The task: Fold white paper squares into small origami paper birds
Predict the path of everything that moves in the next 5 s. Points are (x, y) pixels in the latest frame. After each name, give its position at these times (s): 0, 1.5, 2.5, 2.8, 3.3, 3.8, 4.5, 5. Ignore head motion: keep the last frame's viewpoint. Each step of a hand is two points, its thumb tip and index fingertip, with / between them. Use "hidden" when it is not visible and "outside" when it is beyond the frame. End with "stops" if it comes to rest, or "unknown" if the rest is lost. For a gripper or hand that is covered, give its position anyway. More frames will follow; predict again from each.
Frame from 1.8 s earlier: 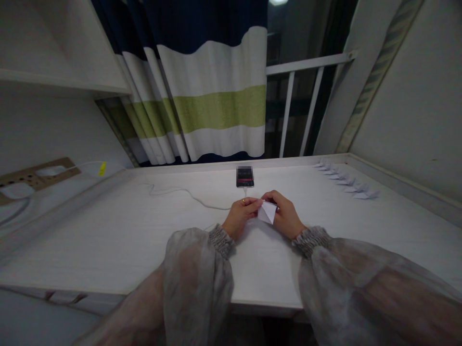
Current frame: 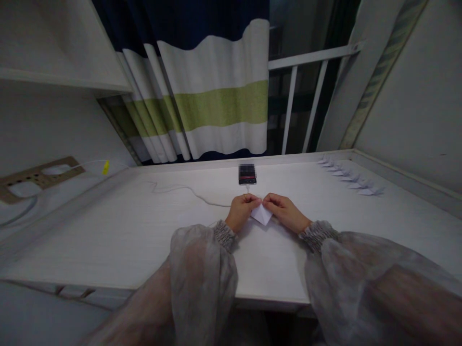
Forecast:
white folded paper square: (261, 213) (268, 208) (266, 210) (267, 211) (264, 204) (272, 204) (272, 210) (261, 193)
left hand: (263, 201)/(260, 205) (266, 206)/(260, 194) (272, 222)/(264, 202) (273, 224)/(264, 202) (272, 213)/(259, 198) (265, 201)/(267, 196) (270, 212)/(268, 206) (262, 201)/(258, 195)
right hand: (263, 203)/(265, 208) (266, 199)/(269, 203) (263, 201)/(265, 203) (265, 198)/(268, 204) (263, 199)/(266, 205) (269, 198)/(271, 202) (266, 203)/(269, 207) (265, 201)/(264, 196)

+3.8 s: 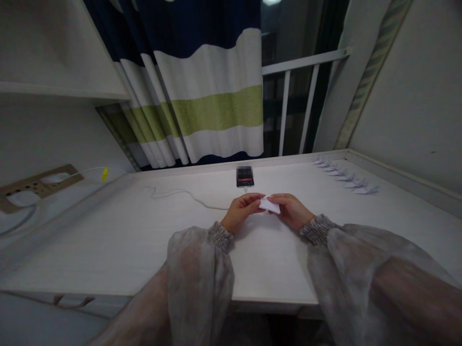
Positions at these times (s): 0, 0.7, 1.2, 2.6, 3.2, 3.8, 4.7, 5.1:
white folded paper square: (269, 205) (269, 211) (258, 195) (257, 196) stops
left hand: (262, 202)/(264, 198) (267, 213)/(265, 208) (260, 203)/(255, 196) (260, 202)/(255, 202) (258, 198)/(251, 200) (257, 197)/(249, 200) stops

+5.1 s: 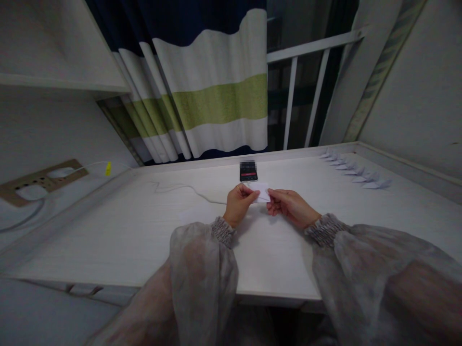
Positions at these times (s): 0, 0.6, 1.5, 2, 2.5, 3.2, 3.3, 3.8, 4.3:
left hand: (260, 193)/(251, 195) (263, 194)/(253, 194) (268, 200)/(254, 186) (263, 196)/(254, 185) (265, 197)/(255, 185) (262, 196)/(251, 185) (260, 195)/(249, 185) (259, 191)/(247, 185) (262, 197)/(253, 189)
right hand: (267, 191)/(270, 201) (263, 201)/(273, 206) (264, 203)/(268, 208) (268, 201)/(273, 204) (267, 203)/(272, 206) (264, 204)/(266, 207) (264, 203)/(269, 208) (261, 204)/(268, 211) (269, 203)/(266, 197)

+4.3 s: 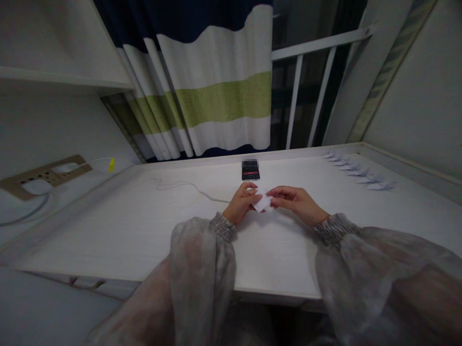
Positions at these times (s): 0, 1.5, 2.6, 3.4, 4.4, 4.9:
white folded paper square: (262, 201) (267, 199) (269, 203) (272, 199) stops
left hand: (264, 196)/(256, 188) (267, 200)/(259, 191) (269, 203)/(268, 196) (274, 206)/(271, 196) (276, 207)/(268, 197) (273, 205)/(265, 196)
right hand: (272, 201)/(268, 196) (272, 197)/(273, 203) (272, 197)/(274, 203) (272, 195)/(277, 200) (273, 195)/(283, 192) (276, 189)/(277, 193)

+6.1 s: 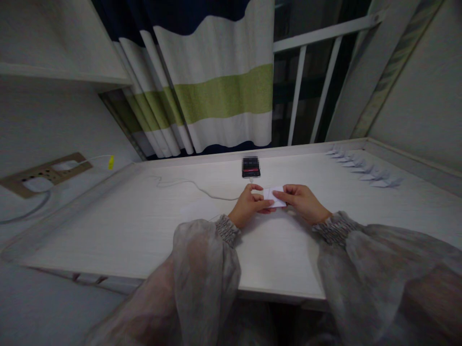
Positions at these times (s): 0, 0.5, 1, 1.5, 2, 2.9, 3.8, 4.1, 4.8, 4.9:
white folded paper square: (274, 197) (274, 197) (278, 197) (273, 198) (270, 199) (272, 195) (273, 208) (272, 211) (272, 217) (272, 216)
left hand: (276, 202)/(262, 191) (277, 205)/(263, 191) (276, 205)/(264, 190) (279, 205)/(264, 191) (277, 204)/(263, 189) (274, 208)/(262, 189) (270, 205)/(269, 203) (268, 209)/(267, 205) (263, 211)/(269, 211) (264, 213)/(269, 213)
right hand: (272, 192)/(285, 201) (270, 192)/(284, 201) (274, 191)/(287, 199) (269, 194)/(282, 202) (266, 195)/(282, 203) (272, 194)/(277, 200) (273, 204)/(275, 206) (274, 207)/(275, 208) (276, 210)/(273, 214) (277, 211)/(272, 214)

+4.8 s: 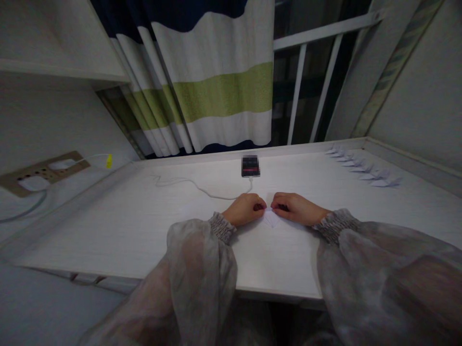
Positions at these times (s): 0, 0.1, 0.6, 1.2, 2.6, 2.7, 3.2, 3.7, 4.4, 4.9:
left hand: (262, 211)/(268, 211) (263, 212)/(268, 212) (265, 216)/(270, 216) (263, 218)/(268, 219) (264, 221)/(264, 220) (263, 222)/(263, 222) (261, 222)/(261, 222) (262, 221)/(261, 220) (265, 221)/(263, 220) (270, 224)/(263, 220)
right hand: (275, 210)/(272, 213) (276, 211)/(272, 213) (279, 212)/(272, 216) (282, 216)/(271, 220) (271, 220)/(272, 223) (273, 221)/(269, 218) (283, 222)/(269, 217) (281, 220)/(272, 216) (282, 222)/(265, 215) (287, 222)/(272, 217)

